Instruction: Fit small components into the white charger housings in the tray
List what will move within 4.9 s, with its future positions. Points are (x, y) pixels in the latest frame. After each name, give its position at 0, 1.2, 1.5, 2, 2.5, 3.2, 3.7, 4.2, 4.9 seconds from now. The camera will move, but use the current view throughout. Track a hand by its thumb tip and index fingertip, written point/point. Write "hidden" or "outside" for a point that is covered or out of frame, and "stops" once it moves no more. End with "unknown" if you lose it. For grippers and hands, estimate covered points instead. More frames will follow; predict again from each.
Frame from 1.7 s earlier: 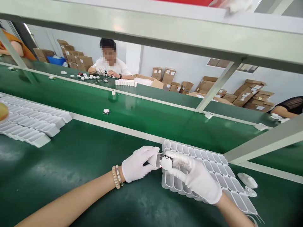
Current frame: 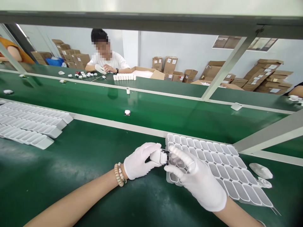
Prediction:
white charger housing: (157, 156) (182, 180) (183, 183) (174, 178) (171, 177) (167, 180) (195, 126) (201, 127) (224, 132)
white charger housing: (170, 177) hidden hidden hidden hidden hidden (173, 172) (169, 181) (158, 156)
white-topped circuit module: (164, 158) (163, 171) (164, 175) (161, 172) hidden hidden hidden hidden hidden
white-topped circuit module: (127, 113) (127, 113) (127, 113) (127, 113) (127, 113) (127, 113) (127, 113) (185, 124) (183, 152)
left hand: (160, 164)/(161, 149) (167, 183)/(169, 170) (165, 184)/(169, 167) (170, 181)/(168, 164) (165, 179)/(163, 153) (168, 179)/(163, 171) (173, 202)/(168, 182) (173, 195)/(160, 185) (161, 166)/(162, 148)
right hand: (167, 166)/(164, 151) (157, 176)/(160, 144) (156, 182)/(152, 154) (159, 171)/(158, 148) (161, 173)/(153, 168) (159, 178)/(155, 180) (190, 123)/(192, 121) (181, 124)/(182, 121) (180, 157)/(178, 144)

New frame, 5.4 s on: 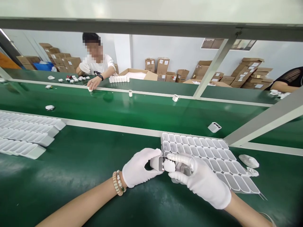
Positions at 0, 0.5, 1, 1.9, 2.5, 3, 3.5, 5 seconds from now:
white charger housing: (158, 163) (157, 165) (156, 165) (158, 173) (161, 171) (162, 187) (163, 188) (167, 180)
white-topped circuit module: (169, 166) (168, 167) (166, 165) (168, 168) (170, 168) (164, 180) (164, 182) (171, 174)
left hand: (162, 171)/(162, 156) (161, 171)/(164, 159) (162, 172)/(162, 159) (160, 174)/(162, 164) (164, 178)/(162, 158) (161, 182)/(160, 180) (162, 181)/(157, 187) (166, 182)/(165, 177)
right hand: (168, 175)/(163, 160) (167, 177)/(162, 163) (165, 172)/(164, 155) (166, 174)/(165, 156) (166, 175)/(163, 156) (160, 194)/(153, 177) (159, 194)/(151, 184) (164, 183)/(165, 156)

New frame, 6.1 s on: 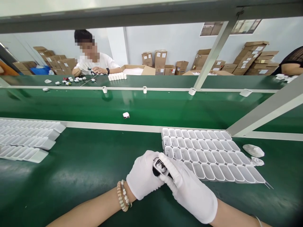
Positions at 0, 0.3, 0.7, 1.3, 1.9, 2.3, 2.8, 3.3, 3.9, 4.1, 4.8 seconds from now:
white charger housing: (160, 168) (160, 171) (161, 172) (158, 171) (160, 187) (161, 188) (161, 190) (160, 182) (163, 191) (163, 183) (178, 151)
white-topped circuit module: (160, 166) (161, 170) (161, 170) (158, 170) (159, 185) (161, 185) (160, 187) (159, 182) (162, 191) (161, 179) hidden
white-topped circuit module: (126, 115) (126, 115) (126, 115) (126, 115) (126, 115) (126, 115) (126, 115) (126, 115) (126, 115) (126, 115) (183, 120)
left hand: (164, 173)/(161, 167) (162, 173)/(158, 176) (162, 176)/(156, 176) (161, 177)/(155, 175) (164, 188)/(161, 189) (162, 195)/(156, 193) (162, 198)/(160, 196) (171, 203)/(171, 186) (161, 201)/(160, 197) (168, 191)/(174, 184) (160, 164)/(166, 158)
right hand: (165, 176)/(159, 156) (161, 181)/(159, 161) (159, 180)/(164, 169) (160, 182)/(160, 156) (157, 188)/(153, 163) (159, 194)/(153, 166) (158, 193)/(153, 165) (158, 198)/(151, 171) (162, 187)/(160, 178) (160, 183)/(154, 174) unknown

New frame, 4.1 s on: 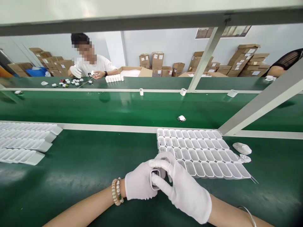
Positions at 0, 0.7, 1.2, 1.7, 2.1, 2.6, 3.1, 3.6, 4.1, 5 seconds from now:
white charger housing: (155, 180) (167, 149) (179, 120) stops
white charger housing: (162, 149) (162, 153) (154, 159) (150, 153) (151, 158) (151, 160) (150, 160) (151, 162) stops
white-topped circuit module: (182, 119) (192, 121) (196, 122) (205, 122) (181, 138) (162, 159) (161, 159) (160, 161) (158, 161) (157, 163)
left hand: (162, 189)/(167, 182) (155, 163)/(160, 157) (157, 162)/(154, 167) (154, 158)/(152, 147) (155, 162)/(155, 151) (158, 166)/(157, 157) (158, 166)/(156, 157) (156, 167)/(158, 158) (159, 168)/(157, 158) (159, 174)/(157, 155)

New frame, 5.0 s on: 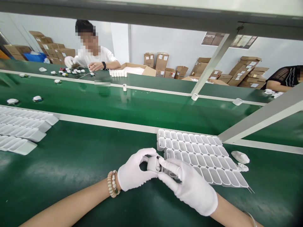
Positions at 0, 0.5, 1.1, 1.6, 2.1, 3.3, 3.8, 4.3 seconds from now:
white charger housing: (153, 165) (164, 177) (164, 180) (164, 176) (166, 177) (161, 172) (181, 140) (178, 124)
white charger housing: (161, 143) (161, 143) (161, 143) (161, 143) (161, 143) (161, 143) (161, 143) (161, 149)
white-topped circuit module: (159, 165) (163, 179) (164, 184) (162, 179) (163, 178) (161, 171) (185, 139) hidden
left hand: (158, 175)/(157, 156) (162, 189)/(160, 167) (163, 197)/(156, 171) (162, 191)/(155, 168) (161, 190)/(155, 168) (162, 188)/(154, 167) (154, 165)/(158, 152) (161, 157)/(159, 156)
right hand: (158, 174)/(156, 170) (162, 169)/(157, 172) (167, 174)/(159, 176) (181, 149)/(162, 148) (179, 149)/(160, 154) (156, 184)/(153, 160) (179, 144)/(179, 129) (178, 125)/(177, 119)

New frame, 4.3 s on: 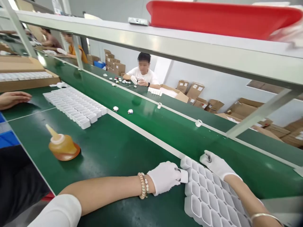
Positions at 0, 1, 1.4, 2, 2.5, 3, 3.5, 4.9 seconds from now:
white charger housing: (205, 159) hidden hidden outside stops
white charger housing: (183, 176) hidden hidden (181, 181) (179, 184) (180, 183) (180, 187) (201, 186)
white-topped circuit module: (130, 112) (130, 112) (142, 118) (203, 182) (199, 186) (198, 186) (196, 187) (224, 182)
left hand: (180, 185)/(177, 182) (184, 203)/(187, 197) unknown
right hand: (204, 159)/(204, 153) (143, 121)/(144, 118) (145, 121)/(145, 121) (196, 199)/(195, 182) (189, 202)/(185, 186) (187, 202)/(182, 187) (181, 202)/(178, 184) (192, 185)/(190, 186)

